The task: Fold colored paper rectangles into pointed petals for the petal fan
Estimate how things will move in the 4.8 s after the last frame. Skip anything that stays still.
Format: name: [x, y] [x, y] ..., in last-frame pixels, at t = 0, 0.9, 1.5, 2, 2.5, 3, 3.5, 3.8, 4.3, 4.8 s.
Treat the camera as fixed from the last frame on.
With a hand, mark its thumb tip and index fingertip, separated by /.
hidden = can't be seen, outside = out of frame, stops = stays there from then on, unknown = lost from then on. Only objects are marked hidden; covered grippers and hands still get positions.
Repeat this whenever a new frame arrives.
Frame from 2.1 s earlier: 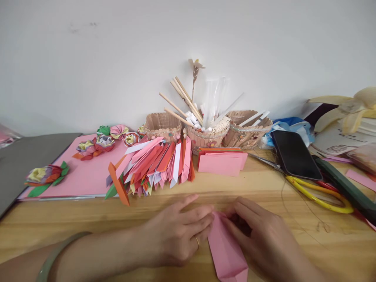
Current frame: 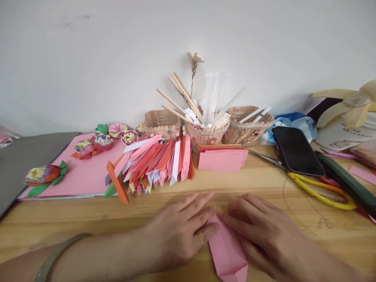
pink folded paper petal: [227, 251] [215, 211] [216, 207] stops
left hand: [210, 233]/[218, 223] [204, 218]/[201, 221] [207, 213]/[205, 220] [204, 208]/[204, 216] [198, 204]/[200, 213] [203, 207]/[201, 214] [199, 208]/[202, 214] [210, 213]/[210, 212] [201, 222]/[208, 216] [197, 230]/[204, 218]
right hand: [239, 231]/[225, 230] [237, 219]/[234, 225] [233, 211]/[234, 222] [233, 208]/[235, 219] [231, 206]/[233, 217] stops

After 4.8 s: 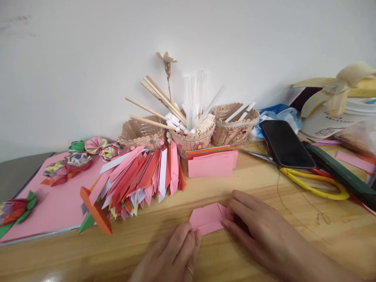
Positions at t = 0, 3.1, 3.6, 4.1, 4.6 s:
pink folded paper petal: [208, 219] [203, 240] [205, 228] [202, 224] [203, 224]
left hand: [192, 250]/[199, 233] outside [188, 237]/[190, 238] [190, 234]/[191, 244] [185, 231]/[189, 240]
right hand: [226, 216]/[229, 225] [223, 247]/[210, 232] [221, 236]/[215, 229] [219, 221]/[220, 230] [216, 214]/[218, 226]

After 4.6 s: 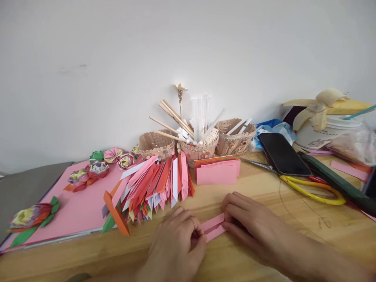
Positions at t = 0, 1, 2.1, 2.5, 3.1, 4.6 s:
pink folded paper petal: [213, 228] [216, 220] [215, 222] [215, 221] [216, 220] [214, 231]
left hand: [196, 236]/[200, 244] [209, 245]/[215, 233] [203, 250]/[212, 235] [201, 255]/[214, 237] [200, 257]/[214, 239] [205, 237]/[206, 238]
right hand: [225, 217]/[227, 230] [231, 253]/[210, 229] [238, 280]/[208, 231] outside/[214, 232] outside/[215, 232] [233, 236]/[227, 238]

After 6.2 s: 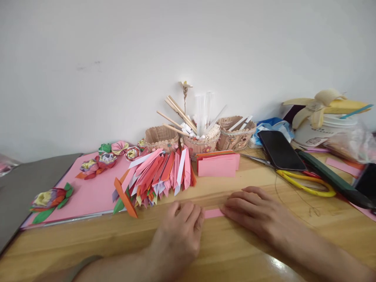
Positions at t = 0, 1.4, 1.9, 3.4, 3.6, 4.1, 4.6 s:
pink folded paper petal: [212, 213] [168, 161] [165, 161] stops
pink paper rectangle: [217, 167] [217, 167] [217, 167] [222, 211] [224, 212] [230, 205] [221, 201]
pink paper rectangle: hidden hidden hidden hidden hidden [227, 191] [226, 170]
left hand: [200, 216]/[204, 210] [171, 187]/[184, 174] [186, 186]/[192, 175] [211, 220]/[213, 220] [207, 227]/[214, 220] [220, 220]/[203, 188] [197, 198]/[203, 205]
right hand: [237, 221]/[220, 213] [238, 202]/[224, 202] [234, 174]/[228, 160] [249, 220]/[241, 224] [243, 214]/[245, 223] [241, 191]/[242, 197] [236, 168]/[231, 169]

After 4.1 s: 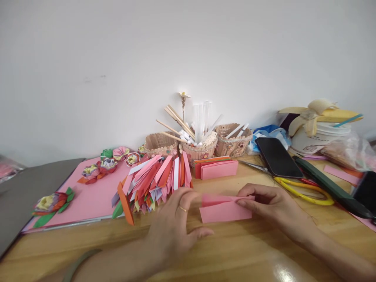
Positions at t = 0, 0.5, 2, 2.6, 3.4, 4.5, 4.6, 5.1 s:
pink paper rectangle: [226, 212] [218, 209] [226, 235] [225, 236] [226, 235] [224, 234] [226, 235] [227, 233]
pink paper rectangle: [223, 198] [223, 176] stops
left hand: [214, 227]/[199, 194] [194, 204]/[199, 211] [207, 235]/[210, 246] [199, 235]/[206, 238] [209, 233]/[209, 237] [202, 264]/[207, 249] [196, 259]/[205, 248] [199, 262]/[207, 244]
right hand: [235, 198]/[238, 204] [231, 175]/[227, 176] [245, 233]/[249, 239] [239, 225]/[248, 230] [239, 224]/[248, 232] outside/[231, 242] outside/[240, 239] outside/[221, 253]

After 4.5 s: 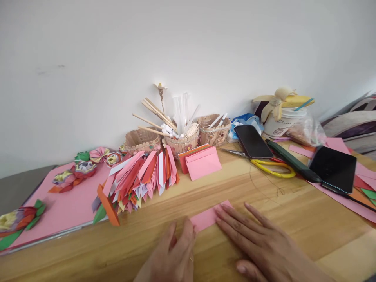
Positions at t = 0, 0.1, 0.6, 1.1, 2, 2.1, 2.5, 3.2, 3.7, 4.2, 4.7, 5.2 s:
pink paper rectangle: [210, 216] [211, 217] [211, 215] [211, 215] [195, 217] [197, 205] [202, 195] [205, 198] [206, 197] [205, 197] [205, 197] [205, 201]
left hand: [191, 247]/[195, 232] [186, 243]/[193, 232] [189, 245]/[195, 228] [188, 249]/[194, 228] [189, 244]/[209, 218] [191, 241]/[208, 218] [186, 224]/[203, 210] [195, 214]/[200, 217] [194, 214]/[197, 221] [196, 214]/[195, 222] [195, 215]/[199, 215] [186, 210]/[190, 208]
right hand: [233, 261]/[215, 221] [241, 255]/[223, 217] outside/[204, 232] [245, 223]/[233, 202] [214, 247]/[206, 248] [210, 255]/[200, 252] [209, 227]/[200, 232] [205, 212]/[205, 220] [209, 205]/[209, 214] [208, 206]/[210, 213] [208, 207]/[209, 212] [220, 221]/[203, 220]

